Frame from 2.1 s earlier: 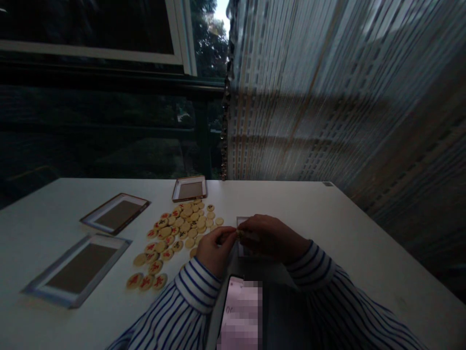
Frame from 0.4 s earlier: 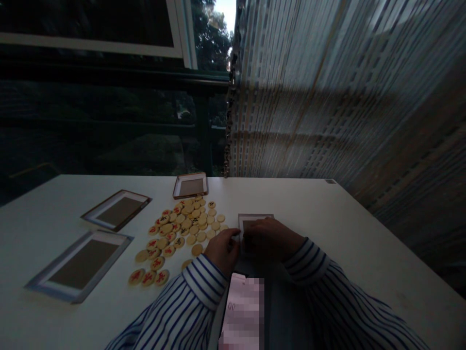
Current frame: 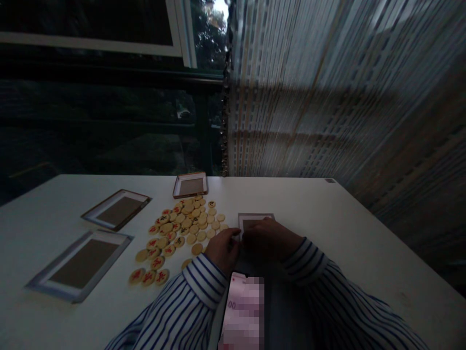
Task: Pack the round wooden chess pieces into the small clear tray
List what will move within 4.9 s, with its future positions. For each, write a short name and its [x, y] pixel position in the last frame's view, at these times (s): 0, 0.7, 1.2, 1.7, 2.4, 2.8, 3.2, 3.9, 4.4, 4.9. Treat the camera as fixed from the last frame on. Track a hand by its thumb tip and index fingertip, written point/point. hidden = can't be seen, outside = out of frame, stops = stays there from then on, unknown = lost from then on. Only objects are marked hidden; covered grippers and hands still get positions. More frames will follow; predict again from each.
left hand: [235, 243]/[241, 232] [235, 243]/[241, 232] [235, 243]/[241, 232] [235, 243]/[240, 232] [235, 239]/[239, 230] [234, 237]/[238, 229] [235, 237]/[239, 229] [229, 229]/[230, 222] [207, 217]/[204, 211] [189, 224]/[189, 218]
right hand: [249, 244]/[252, 245] [250, 245]/[252, 246] [250, 245]/[252, 249] [250, 245]/[252, 249] [252, 244]/[254, 241] [253, 246]/[253, 243] [251, 247]/[255, 244] [261, 227]/[260, 229] [261, 219]/[255, 220] [247, 226]/[243, 226]

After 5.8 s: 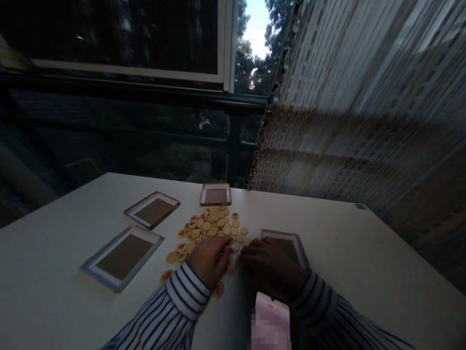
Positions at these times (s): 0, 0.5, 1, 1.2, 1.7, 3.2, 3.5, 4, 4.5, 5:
round wooden chess piece, dark character: [240, 261] [240, 260] [241, 253] [241, 249] [240, 247] [242, 246] [241, 245] [242, 245] [243, 247] [245, 248]
left hand: [228, 249]/[232, 239] [230, 250]/[235, 242] [229, 250]/[235, 242] [231, 252]/[236, 243] [238, 256]/[240, 243] [240, 251]/[240, 247] [238, 250]/[239, 245] [240, 250]/[239, 245] [243, 253]/[242, 248] [245, 253]/[243, 246]
right hand: [246, 267]/[243, 267] [245, 267]/[244, 266] [247, 258]/[247, 260] [248, 254]/[246, 256] [247, 253]/[242, 251] [253, 249]/[248, 248] [255, 250]/[249, 250] [252, 255]/[247, 250] [252, 253]/[248, 250] [256, 251]/[247, 246]

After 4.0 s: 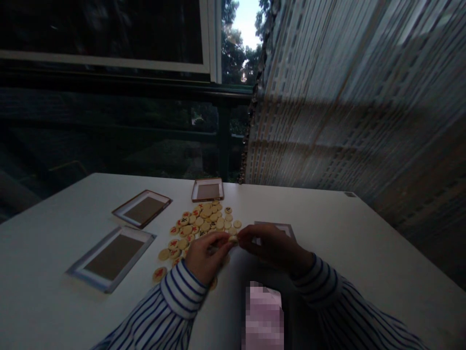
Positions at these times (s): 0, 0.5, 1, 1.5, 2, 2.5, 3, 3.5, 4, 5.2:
round wooden chess piece, dark character: [234, 238] [235, 239] [238, 241] [245, 233] [253, 230] [257, 233] [259, 232] [264, 233] hidden hidden
left hand: [231, 243]/[231, 238] [234, 246]/[234, 240] [236, 245]/[235, 239] [240, 233]/[237, 226] [252, 230]/[249, 224] [254, 233]/[250, 229] [257, 235]/[253, 230] [254, 243]/[256, 236] [253, 249]/[256, 240] [252, 251]/[257, 241]
right hand: [244, 246]/[238, 242] [244, 244]/[239, 242] [247, 243]/[239, 238] [256, 232]/[248, 227] [270, 225]/[261, 218] [263, 239]/[256, 232] [262, 239]/[260, 234] [267, 236]/[266, 232] [265, 241]/[268, 239] [265, 246]/[265, 243]

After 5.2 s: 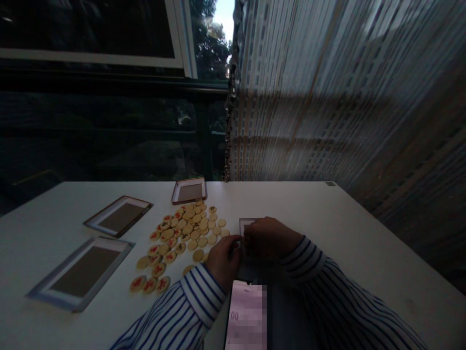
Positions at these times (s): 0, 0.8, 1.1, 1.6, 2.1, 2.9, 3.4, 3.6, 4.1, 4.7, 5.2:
left hand: [236, 249]/[241, 238] [237, 248]/[241, 237] [237, 249]/[241, 238] [238, 248]/[241, 238] [227, 233]/[226, 225] [187, 224]/[186, 217] [171, 235]/[175, 232] [176, 243]/[180, 241] [189, 254]/[195, 249] [189, 248]/[196, 244] [190, 248]/[197, 243]
right hand: [249, 242]/[249, 239] [249, 247]/[251, 241] [249, 248]/[248, 241] [249, 246]/[249, 239] [251, 221]/[250, 220] [254, 210]/[248, 205] [240, 225]/[236, 220] [228, 234]/[224, 232] [207, 259]/[211, 258] stops

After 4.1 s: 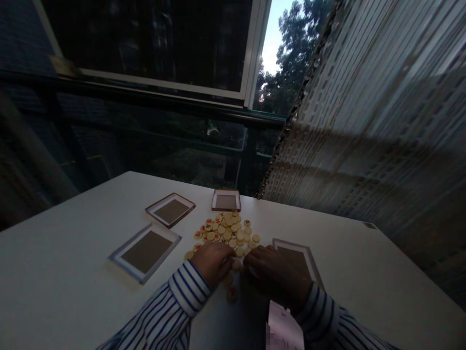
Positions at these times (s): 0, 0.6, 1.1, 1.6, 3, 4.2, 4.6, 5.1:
round wooden chess piece: hidden hidden hidden [244, 255] [244, 253] [249, 263] hidden hidden
left hand: [230, 260]/[235, 258] [231, 255]/[235, 253] [231, 255]/[236, 252] [237, 261]/[243, 251] [238, 254]/[240, 248] [227, 258]/[228, 259] [228, 277]/[232, 268] [225, 283]/[233, 274]
right hand: [248, 271]/[250, 271] [247, 276]/[248, 273] [249, 273]/[248, 272] [249, 261]/[247, 257] [249, 267]/[243, 254] [249, 269]/[250, 263] stops

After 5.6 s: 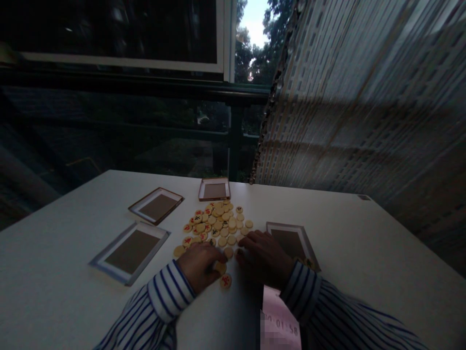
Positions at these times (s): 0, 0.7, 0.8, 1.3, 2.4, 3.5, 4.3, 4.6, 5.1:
round wooden chess piece, red character: [220, 267] [207, 238] [206, 234] [209, 228] [215, 249] [220, 262] stops
left hand: [216, 273]/[225, 263] [206, 242]/[208, 232] [205, 239]/[207, 229] [208, 231]/[208, 224] [218, 249]/[221, 242] [217, 246]/[218, 239] [186, 224]/[184, 220] [187, 225]/[186, 222] [188, 226]/[190, 222]
right hand: [240, 254]/[242, 251] [240, 253]/[240, 248] [240, 253]/[240, 248] [239, 253]/[238, 249] [234, 261]/[227, 252] [227, 270]/[222, 264] [227, 270]/[221, 266] [226, 272]/[221, 269] [228, 270]/[222, 264]

